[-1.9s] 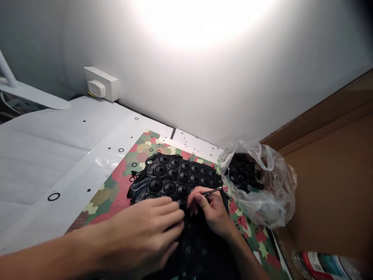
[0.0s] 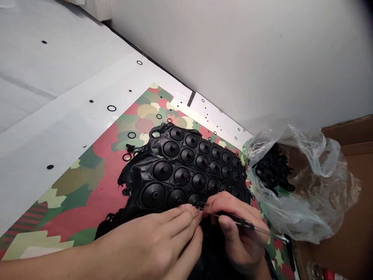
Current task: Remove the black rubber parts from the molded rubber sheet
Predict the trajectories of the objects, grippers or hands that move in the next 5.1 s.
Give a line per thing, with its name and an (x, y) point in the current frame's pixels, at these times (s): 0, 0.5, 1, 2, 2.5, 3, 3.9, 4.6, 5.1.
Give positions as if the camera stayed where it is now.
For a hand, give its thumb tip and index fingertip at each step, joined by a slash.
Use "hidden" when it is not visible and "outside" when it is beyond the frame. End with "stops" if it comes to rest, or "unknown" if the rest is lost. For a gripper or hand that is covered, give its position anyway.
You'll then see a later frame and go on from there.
metal tweezers: (240, 222) (239, 234) (226, 247) (217, 248) (235, 225) (242, 211) (238, 239) (226, 242) (209, 210)
left hand: (187, 265)/(204, 234) (190, 264)/(206, 232) (188, 266)/(200, 243) (185, 269)/(197, 251) (186, 263)/(204, 239) (190, 259)/(205, 237) (192, 259)/(205, 237) (191, 257)/(201, 238) (195, 255)/(202, 233)
right hand: (220, 218)/(207, 220) (212, 224)/(199, 217) (202, 227)/(194, 206) (198, 218)/(189, 213) (217, 216)/(202, 215) (223, 207)/(211, 213) (213, 223)/(202, 216) (201, 215)/(195, 207) (202, 208)/(189, 202)

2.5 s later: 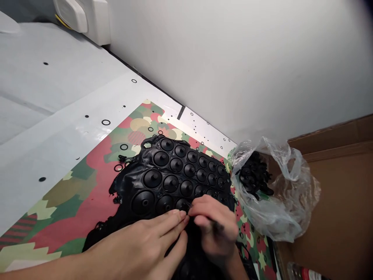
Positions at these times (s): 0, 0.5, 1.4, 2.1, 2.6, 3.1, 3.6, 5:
metal tweezers: (214, 225) (222, 212) (216, 236) (207, 242) (194, 214) (241, 218) (237, 223) (234, 222)
left hand: (172, 268)/(190, 243) (176, 262)/(191, 241) (178, 261)/(190, 241) (177, 259)/(187, 242) (180, 259)/(188, 238) unknown
right hand: (200, 217)/(187, 219) (205, 210)/(195, 217) (196, 224)/(187, 220) (187, 220)/(181, 212) (188, 213)/(176, 208) (226, 214)/(216, 208) (225, 222)/(216, 222) (216, 212)/(211, 221)

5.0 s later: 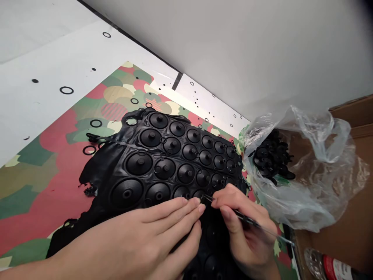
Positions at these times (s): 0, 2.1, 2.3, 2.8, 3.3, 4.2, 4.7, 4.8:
metal tweezers: (248, 221) (290, 208) (289, 203) (251, 189) (250, 192) (248, 194) (237, 206) (234, 205)
left hand: (190, 268)/(205, 227) (177, 258)/(202, 236) (178, 254)/(202, 234) (184, 253)/(204, 228) (189, 254)/(205, 228) (191, 240)/(207, 197) (188, 243)/(209, 201) (190, 248)/(205, 199)
right hand: (223, 205)/(217, 218) (272, 188)/(261, 194) (258, 185)/(253, 192) (226, 182)/(219, 183) (224, 184)/(219, 185) (220, 181)/(215, 186) (213, 182)/(205, 181) (213, 181)/(205, 179)

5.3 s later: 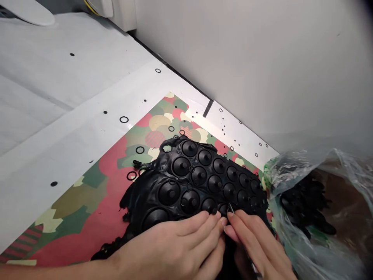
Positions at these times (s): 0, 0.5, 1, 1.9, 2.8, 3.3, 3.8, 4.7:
metal tweezers: (249, 257) (284, 251) (265, 274) (270, 257) (269, 242) (267, 240) (265, 245) (237, 266)
left hand: (205, 265)/(223, 243) (209, 267)/(223, 237) (206, 274)/(220, 244) outside/(221, 243) (202, 275)/(224, 239) outside/(224, 241) outside/(224, 240) (203, 278)/(214, 250)
right hand: (235, 233)/(225, 222) (256, 227)/(240, 220) (252, 273)/(222, 235) (246, 240)/(224, 236) (258, 242)/(229, 229) (252, 235)/(227, 231) (241, 229)/(224, 231) (213, 233)/(203, 225)

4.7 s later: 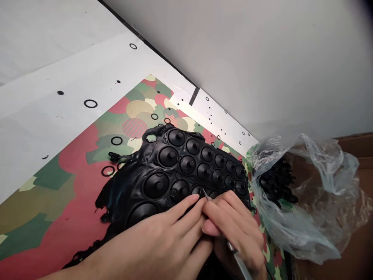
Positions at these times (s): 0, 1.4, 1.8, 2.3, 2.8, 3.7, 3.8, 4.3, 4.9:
metal tweezers: (229, 244) (243, 226) (246, 217) (238, 209) (234, 228) (216, 232) (211, 235) (208, 225) (229, 208)
left hand: (197, 261)/(207, 234) (199, 255)/(214, 222) (200, 243)/(214, 221) (200, 243)/(210, 221) (201, 239)/(207, 226) (195, 238)/(194, 239) (192, 238)/(191, 243) (197, 260)/(195, 239) (200, 261)/(211, 221)
right hand: (206, 219)/(196, 213) (226, 207)/(219, 187) (225, 213)/(204, 209) (221, 199)/(202, 207) (213, 210)/(197, 220) (190, 211)/(176, 207) (189, 208)/(173, 210) (187, 202)/(177, 210) (209, 200)/(191, 174)

